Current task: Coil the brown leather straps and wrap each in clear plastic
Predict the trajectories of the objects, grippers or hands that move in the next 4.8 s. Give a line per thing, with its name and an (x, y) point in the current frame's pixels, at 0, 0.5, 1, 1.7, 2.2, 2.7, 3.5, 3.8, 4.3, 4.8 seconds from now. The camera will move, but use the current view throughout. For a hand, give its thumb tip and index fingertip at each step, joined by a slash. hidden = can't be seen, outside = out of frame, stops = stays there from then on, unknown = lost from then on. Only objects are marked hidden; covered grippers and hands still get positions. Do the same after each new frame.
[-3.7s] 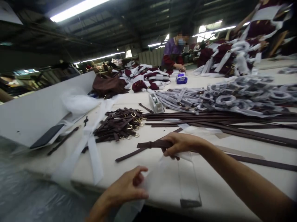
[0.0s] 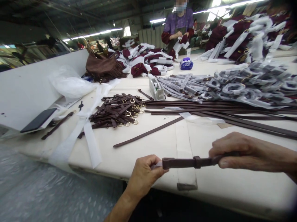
brown leather strap: hidden (205, 159) (207, 165) (190, 162) (172, 163) (160, 159) (157, 162) (159, 167) (160, 168) (135, 137)
translucent plastic sleeve: (157, 166) (160, 167) (165, 170) (159, 171) (163, 166) (147, 163) (146, 167) (150, 171) (143, 175) hidden
left hand: (168, 169)/(164, 170) (172, 172)/(164, 175) (175, 179)/(173, 166) (157, 163)/(159, 170) (164, 165)/(168, 162) (158, 180)/(155, 141) (155, 178)/(153, 151) (160, 177)/(158, 150) (162, 199)/(149, 180) (149, 167)/(141, 109)

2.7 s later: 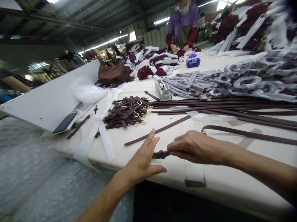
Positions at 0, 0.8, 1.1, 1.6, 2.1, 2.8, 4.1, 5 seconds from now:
brown leather strap: (165, 154) (162, 156) (164, 160) (164, 160) (138, 129) (84, 147) (96, 149) (98, 147)
translucent plastic sleeve: (154, 157) (152, 161) (156, 164) (149, 166) outside hidden hidden hidden
left hand: (164, 173)/(160, 138) (161, 171)/(158, 147) (165, 169)/(162, 146) (166, 186)/(155, 171) (149, 151)/(142, 110) (117, 185)/(118, 133) (116, 206)/(117, 129) (127, 200)/(120, 120)
right hand: (175, 153)/(179, 157) (174, 156)/(176, 160) (176, 160)/(176, 163) (175, 161)/(174, 161) (153, 137)/(152, 132) (102, 137)/(99, 139) (102, 148)/(108, 145) (102, 154)/(116, 155)

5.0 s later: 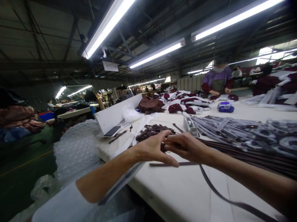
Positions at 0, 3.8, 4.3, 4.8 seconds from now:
brown leather strap: (164, 146) (60, 98) (54, 92) (88, 140)
translucent plastic sleeve: (121, 184) (77, 125) (72, 122) (80, 162)
left hand: (177, 169)/(173, 138) (61, 55)/(61, 49) (26, 31)/(41, 33) (99, 92)/(102, 86)

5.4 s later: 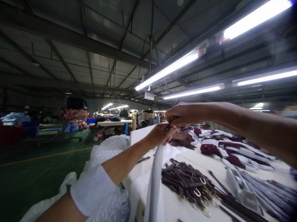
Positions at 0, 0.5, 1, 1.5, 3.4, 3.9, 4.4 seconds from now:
brown leather strap: (157, 170) (168, 157) (176, 150) (174, 153) (195, 182) (178, 191) (201, 188)
translucent plastic sleeve: (156, 176) (168, 157) (176, 150) (174, 153) (195, 182) (178, 191) (201, 188)
left hand: (176, 129)/(176, 135) (168, 106)/(168, 102) (175, 135)/(173, 125) (171, 137)/(166, 155) (189, 218)/(188, 221) (176, 136)/(178, 144) (181, 211)/outside
right hand: (177, 111)/(174, 112) (164, 157)/(163, 168) (167, 151)/(169, 152) (174, 160)/(169, 160) (201, 175)/(203, 184) unknown

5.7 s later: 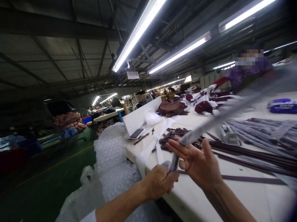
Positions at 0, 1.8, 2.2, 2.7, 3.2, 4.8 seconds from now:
brown leather strap: (186, 141) (165, 169) (174, 173) (212, 209) outside hidden
translucent plastic sleeve: (186, 141) (165, 169) (174, 173) (212, 209) outside hidden
left hand: (180, 173)/(179, 188) (155, 140)/(164, 149) (183, 182)/(183, 195) outside outside unknown
right hand: (201, 136)/(178, 137) (178, 193)/(174, 203) (189, 163)/(179, 168) (226, 215)/(216, 208) outside outside

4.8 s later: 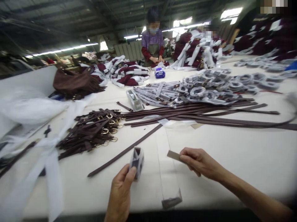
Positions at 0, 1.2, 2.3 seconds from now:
right hand: (181, 155)/(183, 162) (155, 186)/(144, 190) (146, 174)/(147, 177)

